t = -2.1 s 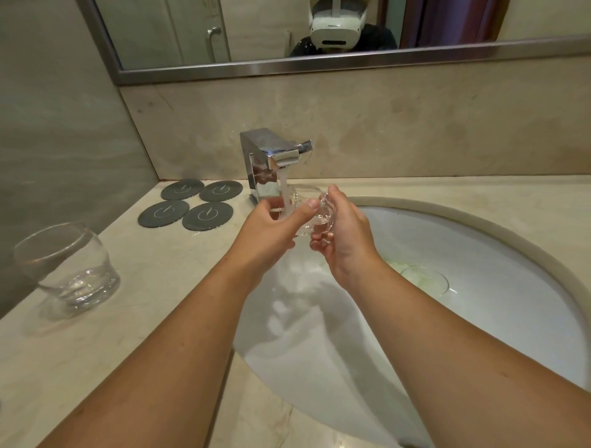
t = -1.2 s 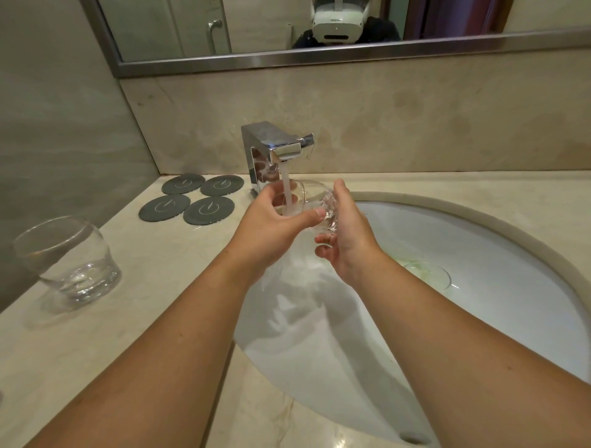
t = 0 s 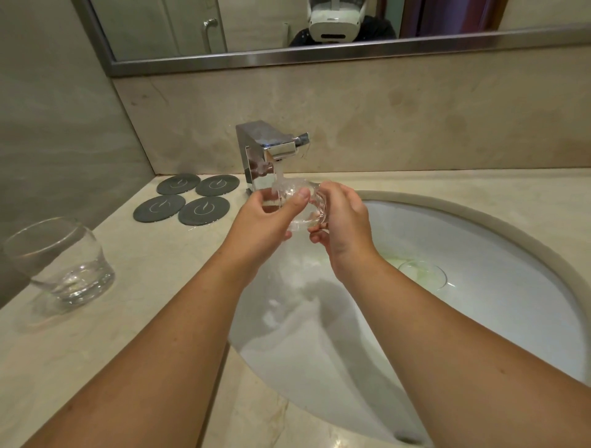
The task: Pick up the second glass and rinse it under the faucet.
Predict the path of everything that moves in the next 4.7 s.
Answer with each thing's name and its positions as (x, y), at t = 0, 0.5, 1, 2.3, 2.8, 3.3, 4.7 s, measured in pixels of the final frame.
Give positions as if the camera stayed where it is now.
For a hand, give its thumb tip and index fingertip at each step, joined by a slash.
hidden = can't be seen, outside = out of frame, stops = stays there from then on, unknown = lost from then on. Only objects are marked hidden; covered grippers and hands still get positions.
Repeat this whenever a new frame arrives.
left hand: (311, 190)/(292, 190) (320, 191)/(288, 179) (310, 203)/(286, 172) (312, 203)/(284, 174) (308, 189)/(277, 179) (303, 186)/(275, 188) (306, 187)/(274, 182)
right hand: (320, 186)/(319, 187) (325, 184)/(317, 195) (324, 184)/(311, 199) (323, 181)/(304, 203) (320, 182)/(307, 197) (318, 188)/(313, 197) (325, 184)/(313, 197)

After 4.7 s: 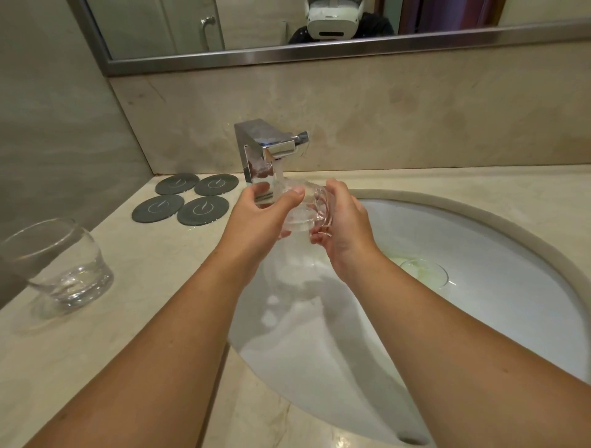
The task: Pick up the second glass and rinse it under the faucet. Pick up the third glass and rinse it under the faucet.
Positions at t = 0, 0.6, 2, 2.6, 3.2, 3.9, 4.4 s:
clear drinking glass: (305, 205) (304, 202) (309, 203) (340, 233) (377, 262) (403, 320) (403, 329)
left hand: (306, 186)/(273, 181) (311, 189)/(273, 178) (291, 199)/(291, 202) (322, 229)/(327, 238) (368, 245)/(344, 224) (395, 315)/(372, 264) (384, 291)/(362, 241)
right hand: (324, 183)/(313, 196) (321, 189)/(314, 193) (297, 184)/(325, 172) (323, 213)/(356, 182) (402, 185)/(396, 198) (406, 192)/(394, 200) (376, 196)/(366, 200)

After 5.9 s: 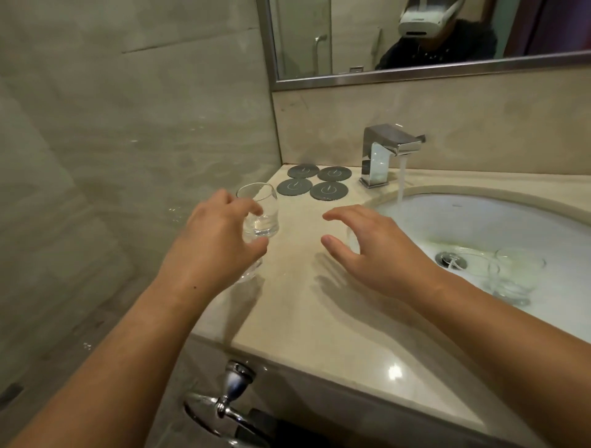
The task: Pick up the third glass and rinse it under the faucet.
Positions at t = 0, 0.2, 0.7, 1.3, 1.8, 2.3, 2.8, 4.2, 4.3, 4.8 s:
clear drinking glass: (242, 254) (327, 221) (406, 185) (407, 197) (411, 197) (413, 193) (412, 188) (411, 182) stops
left hand: (264, 239)/(260, 212) (344, 209)/(338, 187) (394, 162)/(384, 168) (392, 175)/(393, 177) (397, 190)/(401, 175) (417, 205)/(392, 179) (420, 182)/(390, 178) (406, 177)/(396, 173) (413, 174)/(394, 173) (410, 180)/(383, 165)
right hand: (324, 237)/(325, 218) (370, 218)/(366, 209) (408, 181)/(400, 201) (392, 192)/(399, 191) (397, 192)/(402, 186) (414, 178)/(406, 195) (424, 173)/(400, 190) (425, 167)/(410, 186) (427, 168)/(412, 185) (437, 164)/(407, 188)

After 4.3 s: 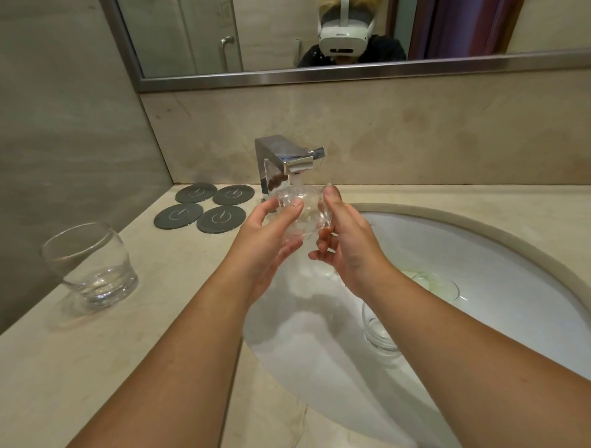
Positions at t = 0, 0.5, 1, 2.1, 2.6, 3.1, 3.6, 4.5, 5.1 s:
left hand: (307, 199)/(292, 195) (305, 206)/(278, 185) (304, 201)/(283, 196) (304, 204)/(289, 192) (313, 218)/(288, 187) (309, 209)/(285, 188) (303, 202)/(291, 194) (312, 221)/(291, 190) (324, 219)/(287, 182)
right hand: (325, 189)/(314, 208) (335, 184)/(309, 213) (327, 190)/(311, 211) (320, 201)/(316, 183) (318, 198)/(325, 186) (324, 203)/(326, 183) (321, 205)/(326, 185) (322, 201)/(330, 192) (329, 196)/(332, 196)

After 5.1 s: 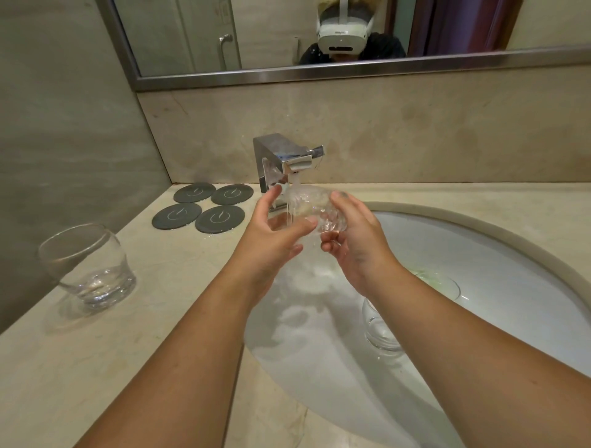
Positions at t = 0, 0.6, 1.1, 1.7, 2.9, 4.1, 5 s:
left hand: (324, 218)/(286, 181) (315, 209)/(289, 191) (312, 207)/(290, 194) (316, 213)/(289, 192) (311, 212)/(284, 193) (310, 206)/(282, 189) (330, 196)/(292, 193)
right hand: (328, 195)/(332, 195) (324, 200)/(329, 188) (323, 205)/(327, 188) (323, 204)/(326, 190) (318, 202)/(325, 192) (320, 187)/(314, 197) (345, 187)/(329, 210)

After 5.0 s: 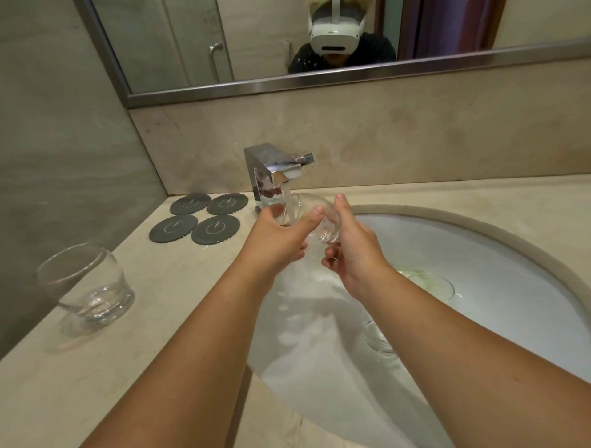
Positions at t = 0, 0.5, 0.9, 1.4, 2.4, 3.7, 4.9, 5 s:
left hand: (320, 203)/(285, 201) (314, 205)/(298, 213) (315, 212)/(294, 204) (319, 204)/(301, 205) (322, 221)/(300, 191) (322, 216)/(301, 201) (317, 209)/(299, 209) (319, 214)/(299, 202)
right hand: (336, 193)/(322, 216) (334, 203)/(328, 207) (336, 194)/(318, 211) (338, 207)/(326, 209) (332, 198)/(321, 212) (336, 194)/(319, 209) (329, 200)/(322, 208) (334, 194)/(317, 211)

